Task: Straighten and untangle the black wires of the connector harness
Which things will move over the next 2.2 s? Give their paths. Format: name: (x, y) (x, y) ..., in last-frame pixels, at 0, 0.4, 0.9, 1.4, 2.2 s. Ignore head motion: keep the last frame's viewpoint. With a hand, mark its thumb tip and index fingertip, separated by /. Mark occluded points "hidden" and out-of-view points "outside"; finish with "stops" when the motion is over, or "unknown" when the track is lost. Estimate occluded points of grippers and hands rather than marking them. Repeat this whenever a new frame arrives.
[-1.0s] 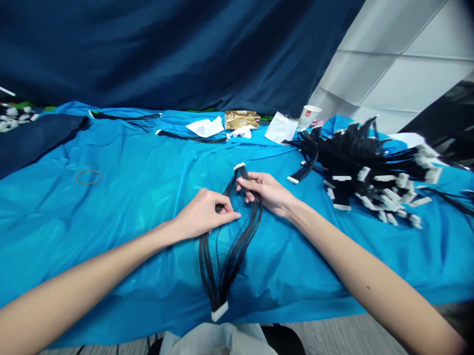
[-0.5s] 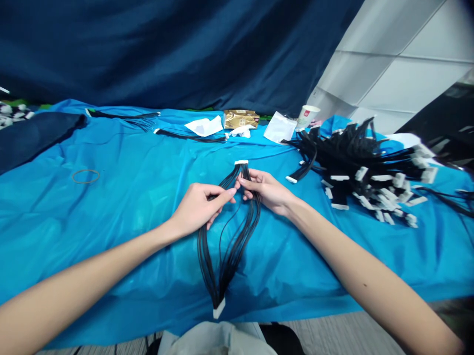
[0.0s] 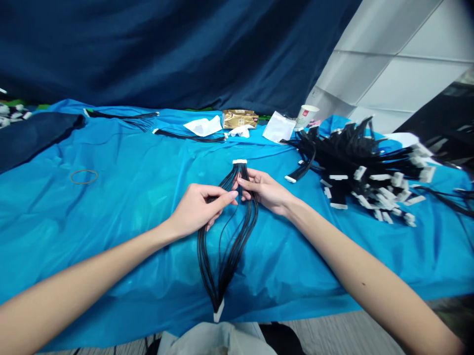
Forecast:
black wire harness with white connectors: (233, 248) (233, 249) (234, 245) (237, 239) (235, 239)
left hand: (237, 196)/(235, 208) (238, 197)/(235, 208) (238, 197)/(236, 207) (239, 200)/(234, 206) (240, 207)/(235, 211)

